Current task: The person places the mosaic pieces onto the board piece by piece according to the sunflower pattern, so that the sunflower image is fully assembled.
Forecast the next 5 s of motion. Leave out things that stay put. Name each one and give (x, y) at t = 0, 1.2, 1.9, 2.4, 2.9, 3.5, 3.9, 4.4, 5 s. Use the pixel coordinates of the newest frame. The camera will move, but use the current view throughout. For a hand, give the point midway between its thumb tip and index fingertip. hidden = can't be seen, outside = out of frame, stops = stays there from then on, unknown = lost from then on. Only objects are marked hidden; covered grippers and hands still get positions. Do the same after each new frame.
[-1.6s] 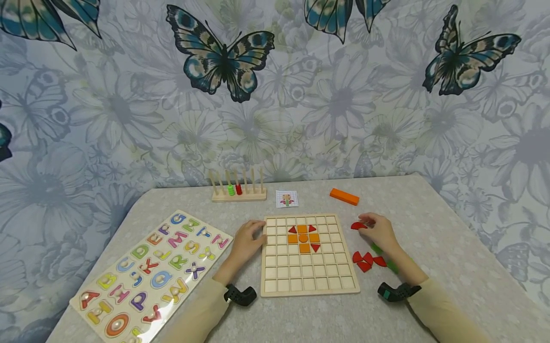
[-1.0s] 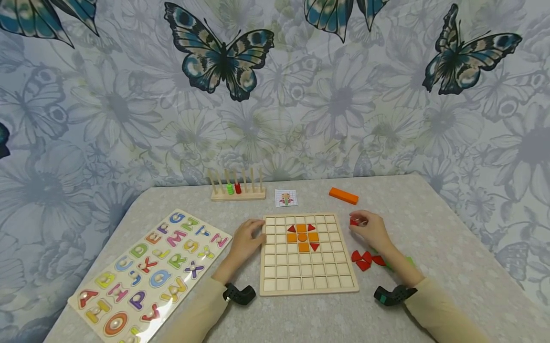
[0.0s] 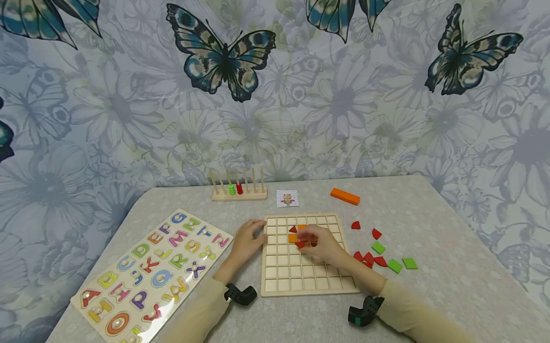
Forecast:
green square tile: (378, 248) (378, 248) (379, 247) (379, 247) (378, 245) (340, 242) (312, 253) (307, 258) (306, 258)
right hand: (290, 243) (287, 243) (345, 240) (370, 246) (370, 244) (333, 241) (304, 252) (299, 257) (305, 255)

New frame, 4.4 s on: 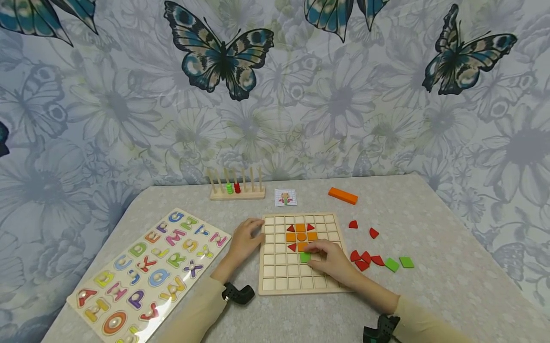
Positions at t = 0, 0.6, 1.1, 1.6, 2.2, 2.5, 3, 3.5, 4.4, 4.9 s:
green square tile: (392, 265) (392, 265) (392, 265) (392, 264) (389, 261) (369, 258) (317, 263) (306, 269) stops
right hand: (297, 256) (303, 254) (339, 251) (374, 258) (377, 257) (357, 256) (305, 262) (294, 267) (323, 261) (383, 257)

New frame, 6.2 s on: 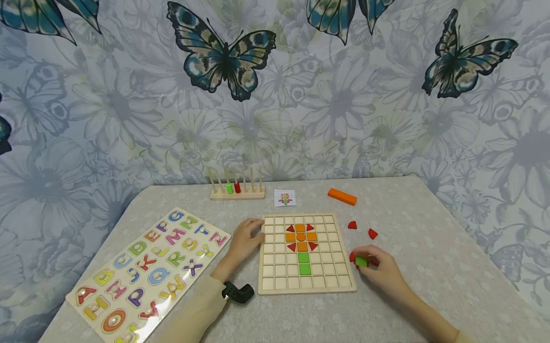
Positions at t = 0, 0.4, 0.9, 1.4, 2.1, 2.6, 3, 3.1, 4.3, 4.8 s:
green square tile: (362, 261) (323, 269) (307, 280) stops
red quarter-circle tile: (352, 256) (352, 256) (352, 256) (352, 256) (352, 256) (352, 253) (352, 250) (352, 249) (317, 258) (317, 258)
right hand: (348, 259) (309, 268) (295, 281) (300, 277) (340, 246) (340, 246) (342, 245) (342, 245) (306, 255) (307, 254)

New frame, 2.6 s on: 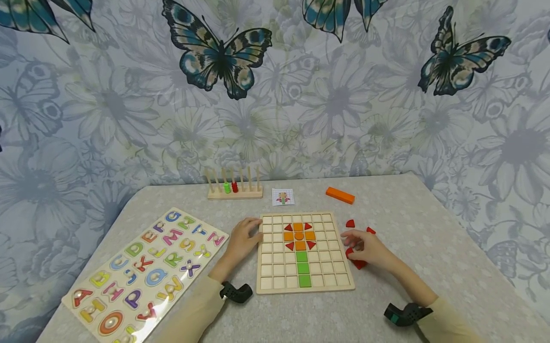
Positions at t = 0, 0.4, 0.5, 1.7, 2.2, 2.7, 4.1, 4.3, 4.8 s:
red quarter-circle tile: (349, 252) (349, 248) (349, 247) (314, 257) stops
red quarter-circle tile: (351, 224) (351, 224) (351, 224) (351, 224) (351, 224) (351, 224) (345, 229) (332, 241) (323, 254)
right hand: (337, 245) (339, 244) (339, 243) (303, 253) (304, 253) (332, 240) (334, 228) (321, 238) (310, 253)

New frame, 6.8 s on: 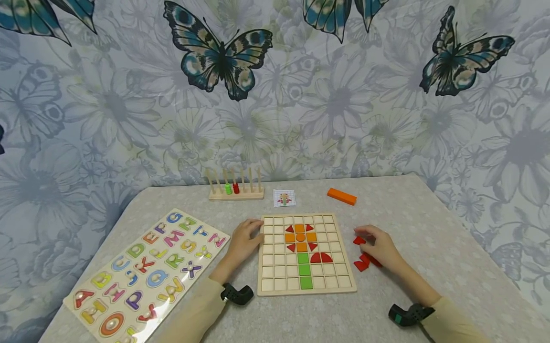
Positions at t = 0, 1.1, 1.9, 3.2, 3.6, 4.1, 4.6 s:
red quarter-circle tile: (359, 241) (349, 246) (317, 268) stops
right hand: (350, 237) (337, 244) (306, 266) (356, 253) stops

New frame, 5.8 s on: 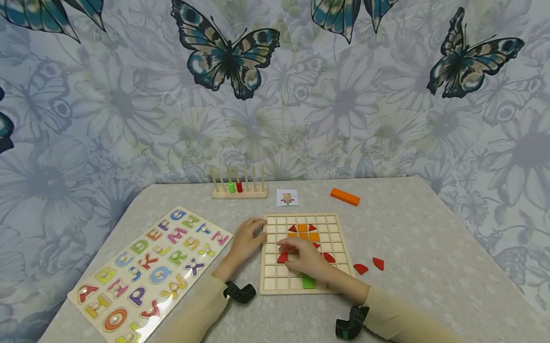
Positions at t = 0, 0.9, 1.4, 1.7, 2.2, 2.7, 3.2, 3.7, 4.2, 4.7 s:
red quarter-circle tile: (361, 269) (361, 269) (361, 269) (360, 269) (359, 266) (339, 259) (304, 255) (294, 258) stops
right hand: (273, 253) (296, 251) (342, 262) (349, 267) (347, 263) (328, 257) (291, 253) (282, 255) (287, 254) (322, 254)

